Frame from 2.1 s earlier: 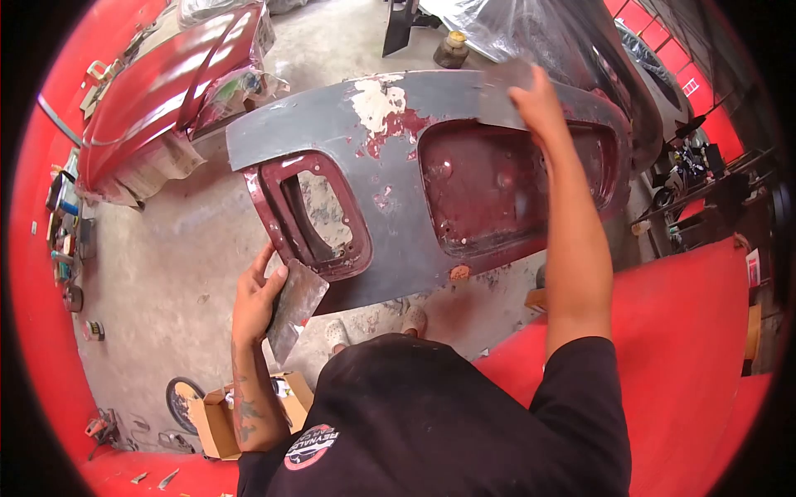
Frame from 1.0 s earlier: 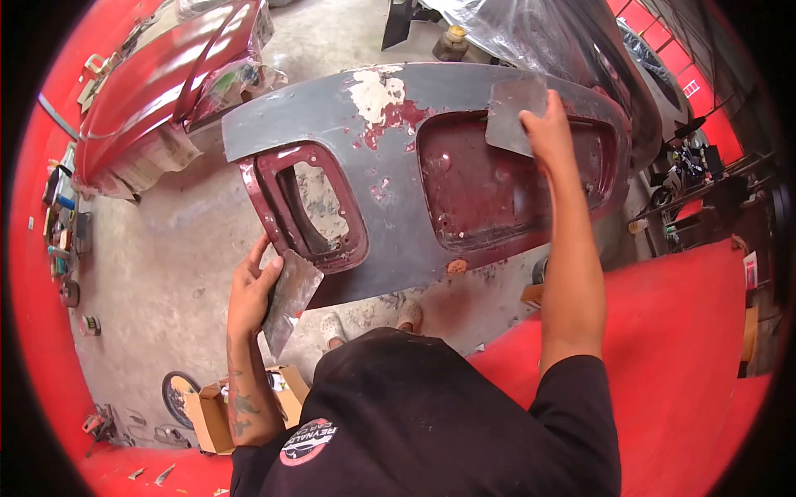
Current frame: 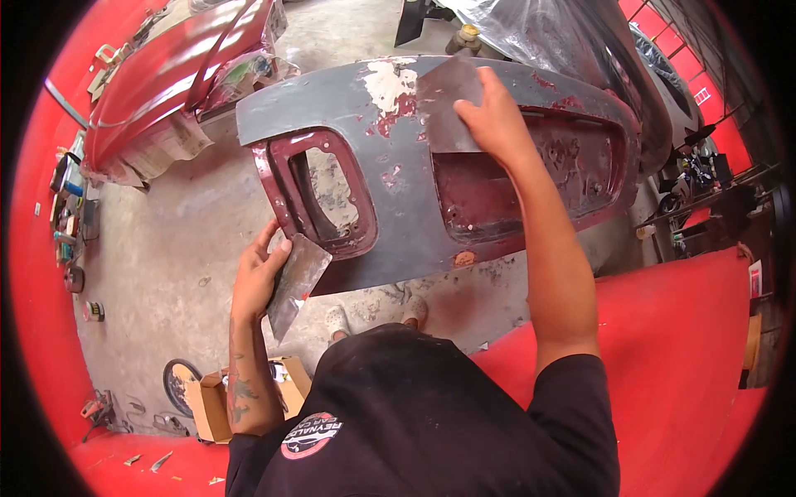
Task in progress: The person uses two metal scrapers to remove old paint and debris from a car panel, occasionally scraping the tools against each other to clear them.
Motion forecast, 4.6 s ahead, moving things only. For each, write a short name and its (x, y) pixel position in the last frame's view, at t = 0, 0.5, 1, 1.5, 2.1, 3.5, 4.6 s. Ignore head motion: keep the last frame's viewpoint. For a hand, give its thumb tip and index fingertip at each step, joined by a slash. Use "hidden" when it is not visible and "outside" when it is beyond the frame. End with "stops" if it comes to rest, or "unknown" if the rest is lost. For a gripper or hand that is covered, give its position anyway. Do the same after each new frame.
paint-smeared metal scraper: (296, 283) (296, 280) (295, 281) (295, 281) (298, 281) (287, 291) (207, 307)
dark rounded-corner metal scraper: (450, 106) (436, 109) (440, 120) (389, 104) (408, 72) (413, 55) (185, 257)
left hand: (290, 244)/(288, 221) (289, 242)/(286, 221) (286, 242)/(285, 218) (286, 243)/(286, 221) (287, 243)/(282, 218) (275, 250)/(277, 217) (188, 292)/(197, 299)
right hand: (461, 103)/(473, 75) (448, 103)/(464, 83) (450, 115)/(465, 92) (400, 94)/(416, 73) (413, 52)/(429, 40) (412, 48)/(424, 42) (187, 268)/(190, 261)

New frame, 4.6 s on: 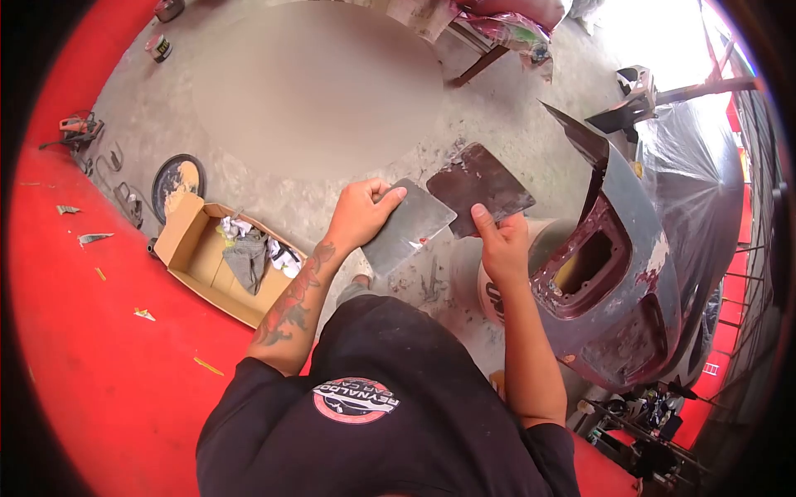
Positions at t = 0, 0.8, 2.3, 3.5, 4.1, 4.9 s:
paint-smeared metal scraper: (405, 226) (391, 217) (377, 217) (410, 219) (470, 262) (479, 336)
dark rounded-corner metal scraper: (479, 189) (490, 203) (480, 214) (511, 303) (527, 397) (562, 393)
left hand: (402, 192)/(392, 200) (380, 181)/(376, 197) (364, 182)/(360, 195) (422, 179)/(410, 194) (507, 236)/(502, 229) (503, 322)/(497, 301)
right hand: (477, 204)/(472, 193) (491, 213)/(493, 198) (477, 229)/(481, 209) (517, 308)/(514, 286) (537, 400)/(541, 399) (566, 396)/(571, 388)

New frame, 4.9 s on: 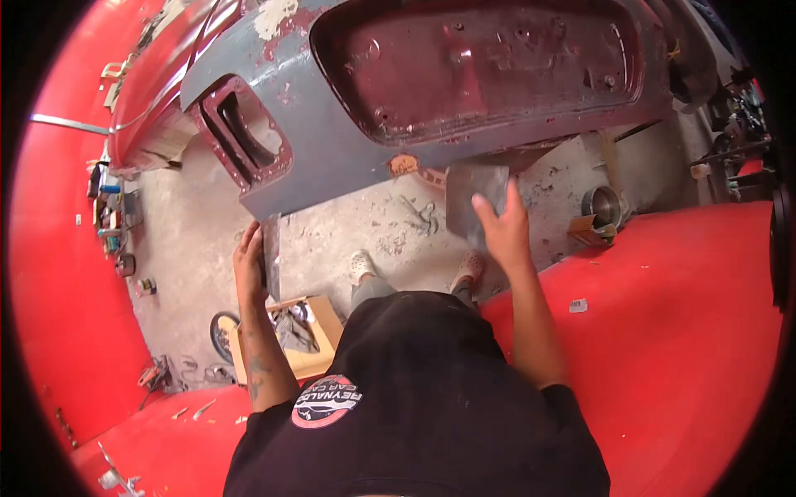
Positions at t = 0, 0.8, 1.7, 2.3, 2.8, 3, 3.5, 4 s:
dark rounded-corner metal scraper: (475, 203) (465, 174) (455, 177) (422, 188) (442, 181) (460, 179) (410, 192) (449, 177)
right hand: (480, 201)/(491, 182) (454, 166)/(470, 142) (458, 170)/(475, 142) (426, 181)/(435, 157) (446, 174)/(456, 153) (461, 173)/(471, 155) (420, 191)/(426, 173) (451, 171)/(462, 158)

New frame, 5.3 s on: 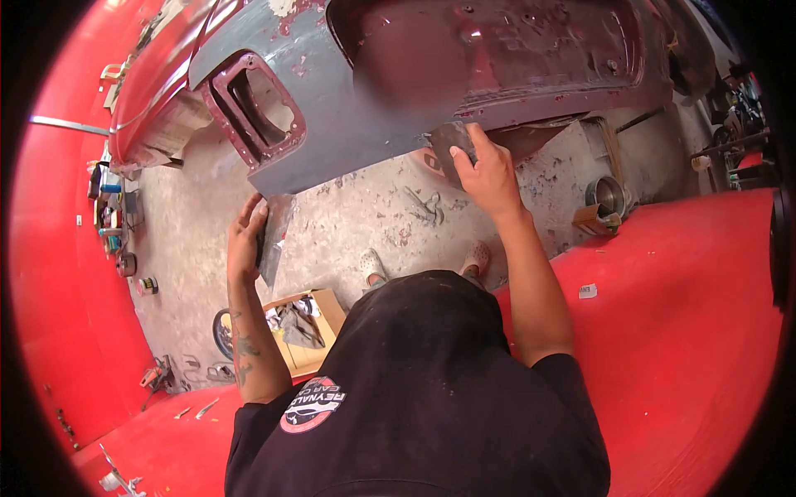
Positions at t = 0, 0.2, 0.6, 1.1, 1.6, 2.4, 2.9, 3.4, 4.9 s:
dark rounded-corner metal scraper: (450, 152) (450, 154) (457, 153) (459, 148) (455, 151) (439, 154) (450, 158) (503, 131) (475, 133)
right hand: (457, 147)/(466, 131) (456, 149)/(464, 133) (462, 148)/(469, 128) (461, 145)/(469, 127) (461, 147)/(470, 126) (447, 156)/(455, 143) (460, 159)/(464, 134) (510, 123)/(526, 110) (485, 126)/(493, 110)

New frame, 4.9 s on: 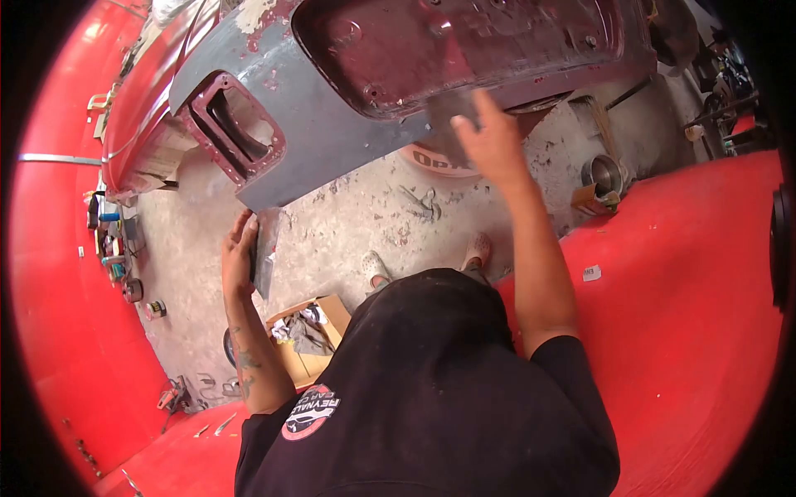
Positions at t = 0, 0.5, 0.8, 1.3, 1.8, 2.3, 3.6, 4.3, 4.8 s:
dark rounded-corner metal scraper: (453, 125) (464, 124) (464, 124) (462, 126) (462, 128) (474, 126) (490, 131) (339, 210) (424, 139)
right hand: (461, 117)/(469, 100) (475, 116)/(485, 90) (472, 119)/(482, 89) (468, 118)/(479, 100) (468, 119)/(482, 103) (478, 114)/(496, 92) (487, 121)/(497, 106) (349, 214)/(354, 201) (425, 133)/(440, 122)

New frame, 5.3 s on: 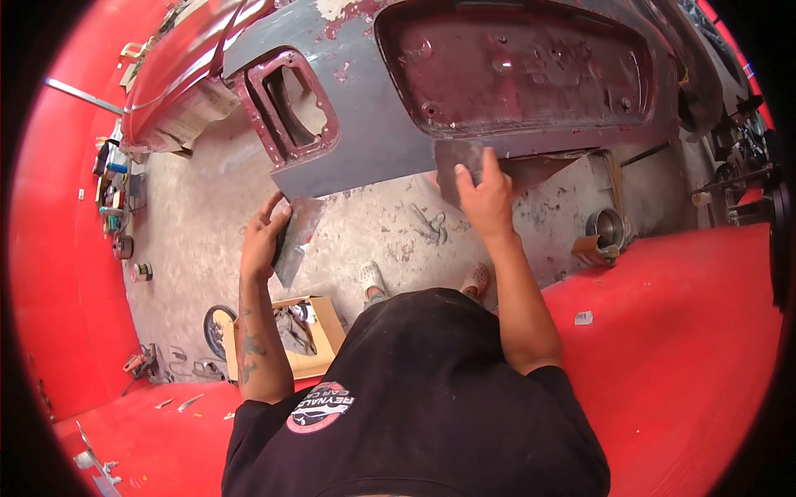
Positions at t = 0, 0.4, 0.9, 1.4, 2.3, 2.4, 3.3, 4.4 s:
paint-smeared metal scraper: (296, 240) (297, 239) (298, 237) (300, 238) (294, 232) (292, 226) (396, 171) (504, 243)
dark rounded-corner metal scraper: (460, 170) (513, 190) (418, 120) (358, 98) (602, 191) (634, 199) (642, 165) (633, 141)
left hand: (288, 207)/(288, 193) (287, 209)/(286, 194) (287, 209)/(287, 193) (286, 207)/(286, 192) (281, 203)/(280, 190) (276, 195)/(274, 183) (389, 112)/(392, 110) (495, 180)/(483, 165)
right hand: (461, 168)/(471, 158) (516, 179)/(531, 171) (421, 110)/(434, 86) (366, 98)/(359, 76) (616, 185)/(618, 176) (641, 204)/(647, 188) (648, 163)/(658, 168) (635, 143)/(639, 136)

